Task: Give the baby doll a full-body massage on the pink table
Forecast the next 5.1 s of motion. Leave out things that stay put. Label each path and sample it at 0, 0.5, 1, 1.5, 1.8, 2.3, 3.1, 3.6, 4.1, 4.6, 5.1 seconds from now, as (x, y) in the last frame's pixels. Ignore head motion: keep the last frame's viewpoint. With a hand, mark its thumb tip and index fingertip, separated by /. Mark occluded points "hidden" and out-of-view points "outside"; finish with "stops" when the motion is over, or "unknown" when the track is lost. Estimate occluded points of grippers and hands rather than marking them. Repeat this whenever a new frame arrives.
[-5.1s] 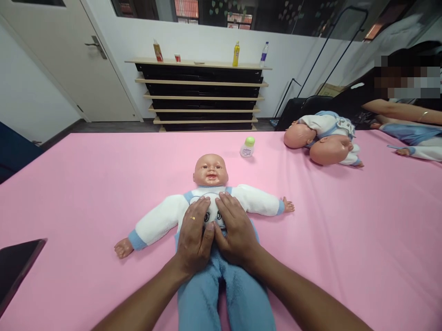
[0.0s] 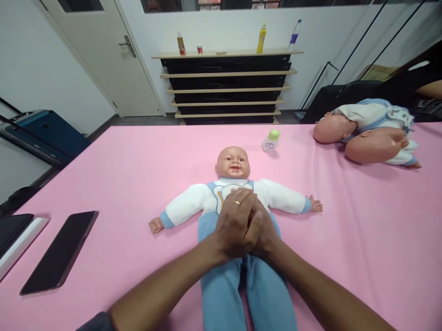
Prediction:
left hand: (260, 214)/(260, 194) (239, 213)/(241, 192) (230, 209)/(235, 192) (241, 224)/(245, 198) (239, 215)/(239, 190) (237, 218)/(234, 192) (235, 212)/(227, 188) (243, 224)/(247, 197) (233, 214)/(225, 189) (243, 223)/(246, 197) (239, 220)/(244, 196)
right hand: (235, 216)/(227, 198) (238, 217)/(229, 194) (239, 212)/(238, 191) (237, 223)/(224, 203) (237, 215)/(232, 190) (240, 217)/(236, 196) (238, 213)/(245, 189) (232, 223)/(220, 206) (239, 214)/(247, 190) (232, 221)/(222, 198) (238, 213)/(241, 190)

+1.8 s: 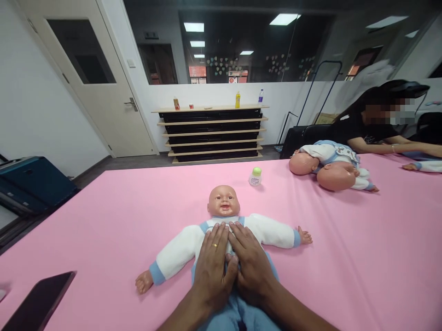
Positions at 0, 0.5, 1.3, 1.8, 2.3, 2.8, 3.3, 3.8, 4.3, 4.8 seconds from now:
left hand: (233, 257)/(231, 229) (231, 261)/(225, 232) (229, 254)/(219, 228) (237, 267)/(238, 236) (227, 257)/(217, 229) (237, 266)/(238, 236) (233, 262)/(235, 235) (229, 259)/(232, 236) (228, 262)/(225, 235) (233, 265)/(237, 240)
right hand: (231, 257)/(223, 229) (234, 259)/(228, 235) (232, 255)/(236, 227) (226, 267)/(213, 249) (232, 256)/(237, 228) (226, 265)/(215, 239) (232, 255)/(232, 228) (236, 258)/(232, 243) (231, 252)/(227, 230) (238, 250)/(240, 226)

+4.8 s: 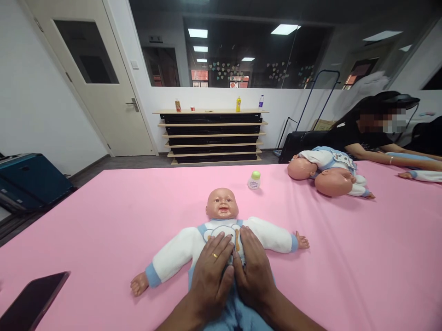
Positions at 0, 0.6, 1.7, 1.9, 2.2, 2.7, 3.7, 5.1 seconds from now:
left hand: (231, 269)/(235, 243) (222, 259)/(215, 232) (223, 249)/(217, 225) (218, 223)/(209, 204) (225, 194)/(221, 186) (215, 195)/(215, 188) (219, 197)/(215, 189) (218, 197)/(215, 189)
right hand: (237, 254)/(239, 230) (228, 256)/(225, 232) (233, 251)/(232, 227) (231, 252)/(225, 229) (230, 253)/(224, 230) (234, 238)/(237, 216) (228, 197)/(230, 188) unknown

